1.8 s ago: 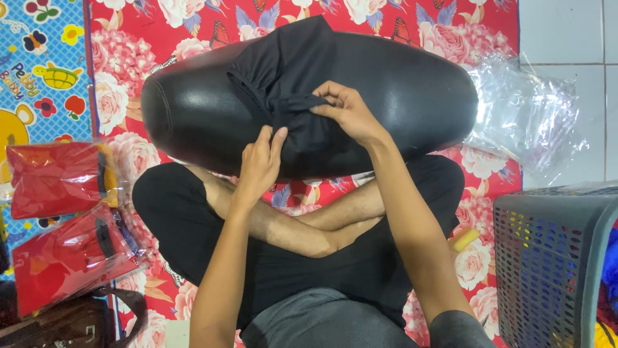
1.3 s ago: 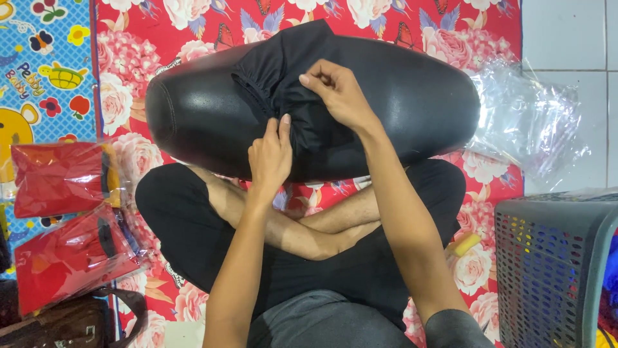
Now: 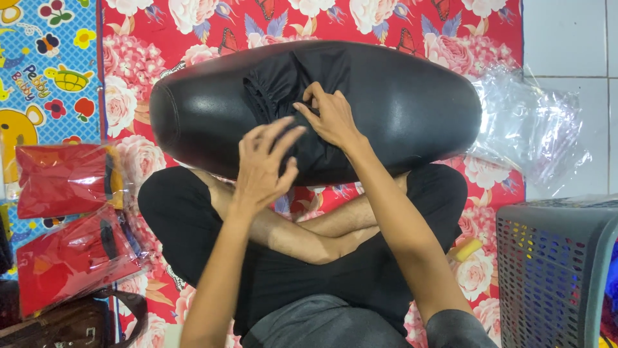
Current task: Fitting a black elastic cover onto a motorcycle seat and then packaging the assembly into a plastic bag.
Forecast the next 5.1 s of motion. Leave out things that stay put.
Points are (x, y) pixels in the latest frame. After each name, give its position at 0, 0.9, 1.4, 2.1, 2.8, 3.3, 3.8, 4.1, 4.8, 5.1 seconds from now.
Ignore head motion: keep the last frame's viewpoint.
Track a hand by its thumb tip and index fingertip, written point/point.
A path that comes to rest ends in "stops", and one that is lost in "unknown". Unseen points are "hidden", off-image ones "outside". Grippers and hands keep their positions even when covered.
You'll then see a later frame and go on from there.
black elastic fabric cover: (301, 104) (303, 100) (304, 99) (308, 104) (304, 106) (301, 104) (313, 117) (316, 116) stops
left hand: (295, 161)/(299, 127) (299, 141)/(283, 124) (296, 130)/(285, 135) (290, 127)/(283, 130) (294, 130)/(284, 132) (272, 161)/(292, 130) (287, 137)/(271, 122) (277, 103)/(267, 109) (278, 97)/(264, 107) (265, 95)/(265, 106)
right hand: (297, 104)/(306, 99) (299, 80)/(304, 78) (316, 85)/(326, 73) (366, 157)/(368, 154) (307, 174)/(299, 117) (322, 168)/(308, 119) (355, 145)/(350, 141) (361, 91)/(362, 85) (373, 91)/(362, 106) (375, 94)/(365, 104)

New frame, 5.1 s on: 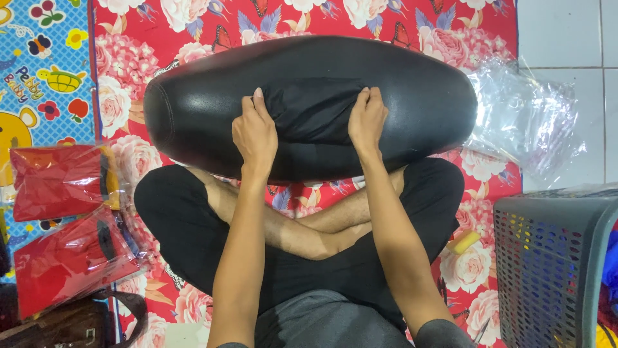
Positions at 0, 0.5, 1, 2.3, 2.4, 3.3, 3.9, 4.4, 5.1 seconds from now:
black elastic fabric cover: (311, 111) (312, 113) (311, 113) (311, 116) (311, 114) (311, 105) (316, 111) (316, 114) (325, 109)
left hand: (259, 93)/(259, 105) (272, 93)/(263, 109) (280, 99)/(268, 91) (280, 96)/(261, 94) (287, 98)/(260, 95) (339, 153)/(342, 133) (288, 95)/(276, 65) (271, 75)/(273, 82) (272, 89)/(273, 86)
right hand: (368, 91)/(359, 101) (366, 88)/(362, 84) (362, 96)/(357, 99) (318, 121)/(325, 90) (318, 121)/(325, 90) (349, 138)/(336, 130) (350, 145)/(350, 145) (355, 136)/(356, 137) (365, 131)/(359, 130)

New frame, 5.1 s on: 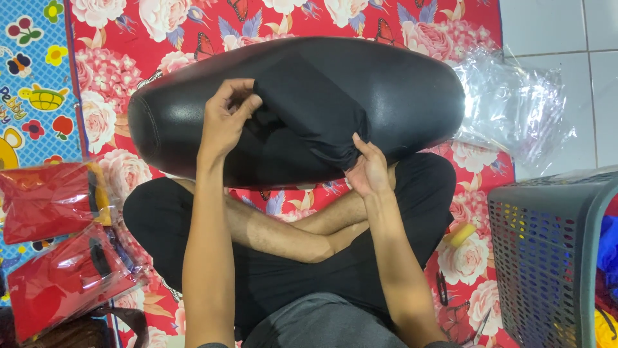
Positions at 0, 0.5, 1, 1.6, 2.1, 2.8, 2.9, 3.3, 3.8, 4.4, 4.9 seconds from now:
left hand: (256, 94)/(256, 91) (236, 92)/(242, 90) (298, 107)/(300, 79) (289, 86)/(281, 61) (299, 75)/(290, 53) (272, 106)/(268, 109) (309, 139)/(293, 150) (330, 147)/(314, 148) (320, 143)/(309, 144) (322, 144)/(310, 144) (319, 144)/(307, 138)
right hand: (353, 130)/(346, 129) (355, 129)/(350, 121) (347, 136)/(347, 126) (346, 139)/(344, 125) (345, 139)/(344, 126) (347, 136)/(346, 125) (348, 139)/(349, 129) (336, 148)/(339, 139) (478, 129)/(489, 110) (489, 125)/(489, 125) (495, 118)/(530, 116)

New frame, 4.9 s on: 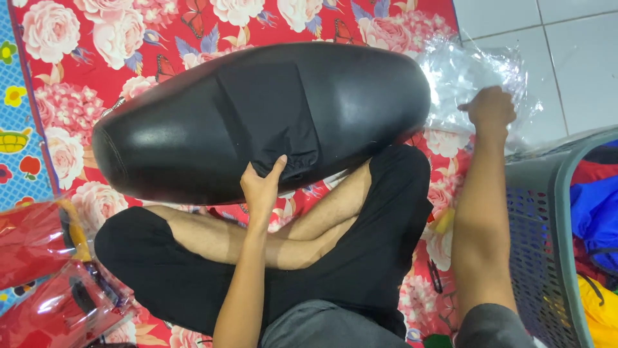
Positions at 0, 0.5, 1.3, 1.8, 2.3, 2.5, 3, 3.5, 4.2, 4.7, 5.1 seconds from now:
clear plastic bag: (483, 87) (506, 54) (364, 80) (235, 127) (204, 139) (206, 143) (196, 143) (183, 130) (192, 134) stops
left hand: (281, 155)/(270, 150) (282, 154)/(273, 153) (285, 156)/(250, 160) (201, 131)/(205, 123) (140, 126)/(158, 119) (146, 134)/(163, 126) (149, 153)/(88, 167) (168, 167)/(156, 152) (204, 188)/(205, 170) (283, 192)/(287, 152) (281, 161)/(290, 145)
right hand: (458, 103)/(490, 98) (497, 67)/(517, 74) (326, 95)/(334, 104) (223, 185)/(225, 169) (271, 179)/(272, 182) (253, 179)/(248, 176) (229, 171)/(233, 170) (190, 176)/(188, 174) (255, 192)/(266, 157) (305, 159)/(314, 156) (307, 156)/(309, 154)

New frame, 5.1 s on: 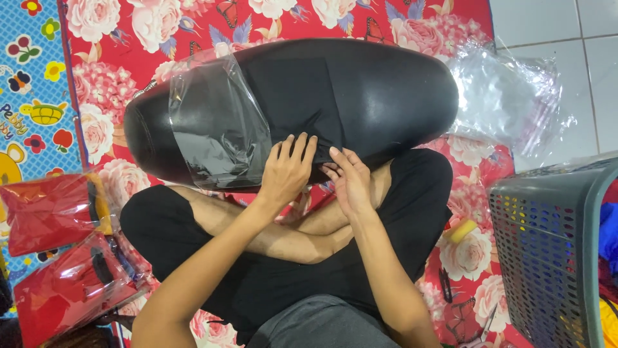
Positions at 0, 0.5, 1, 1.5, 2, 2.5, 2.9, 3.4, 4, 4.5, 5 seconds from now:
black elastic fabric cover: (296, 114) (311, 125) (337, 130) (347, 153) (314, 188) (315, 182) (317, 185) (302, 176) (298, 154) (293, 148) (286, 143)
clear plastic bag: (220, 121) (220, 121) (219, 122) (218, 106) (232, 99) (234, 103) (232, 102) (232, 97) (230, 101) (231, 106) (228, 109)
left hand: (304, 153)/(314, 138) (334, 193)/(339, 161) (231, 182)/(234, 167) (238, 155)/(237, 150) (259, 142)/(265, 135) (255, 139)/(262, 137) (253, 140)/(263, 134) (253, 137)/(264, 124) (235, 156)/(253, 137) (240, 162)/(241, 159) (242, 167)/(243, 171)
right hand: (330, 150)/(332, 149) (339, 146)/(326, 147) (353, 153)/(360, 141) (371, 179)/(380, 156) (345, 195)/(343, 175) (346, 186)/(344, 174) (347, 191)/(344, 177) (335, 183)/(333, 168) (335, 166)/(337, 151) (331, 168)/(335, 155) (323, 167)/(326, 166)

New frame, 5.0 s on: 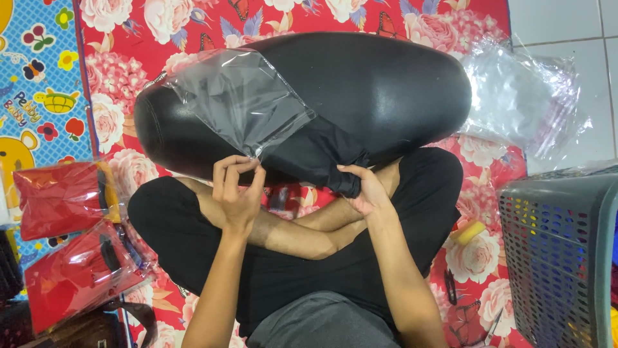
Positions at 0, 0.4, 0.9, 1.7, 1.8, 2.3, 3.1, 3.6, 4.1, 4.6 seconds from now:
black elastic fabric cover: (297, 137) (295, 136) (293, 133) (293, 128) (293, 128) (292, 130) (286, 138) (296, 130) (315, 115) (314, 105)
clear plastic bag: (241, 102) (244, 98) (250, 90) (255, 84) (254, 85) (246, 99) (228, 114) (271, 115) (311, 107) (312, 99)
left hand: (253, 160)/(254, 164) (260, 166)/(238, 159) (284, 146)/(269, 139) (237, 135)/(238, 128) (240, 136)/(240, 129) (267, 152)/(269, 156) (295, 144)/(296, 113) (343, 149)/(357, 130) (372, 172)/(387, 155) (321, 164)/(327, 142)
right hand: (333, 163)/(336, 162) (329, 163)/(333, 163) (328, 171)/(339, 167) (327, 171)/(332, 169) (326, 172)/(332, 169) (326, 170)/(331, 168) (320, 161)/(321, 152) (324, 155)/(323, 144) (335, 138)/(333, 127) (346, 120)/(324, 117)

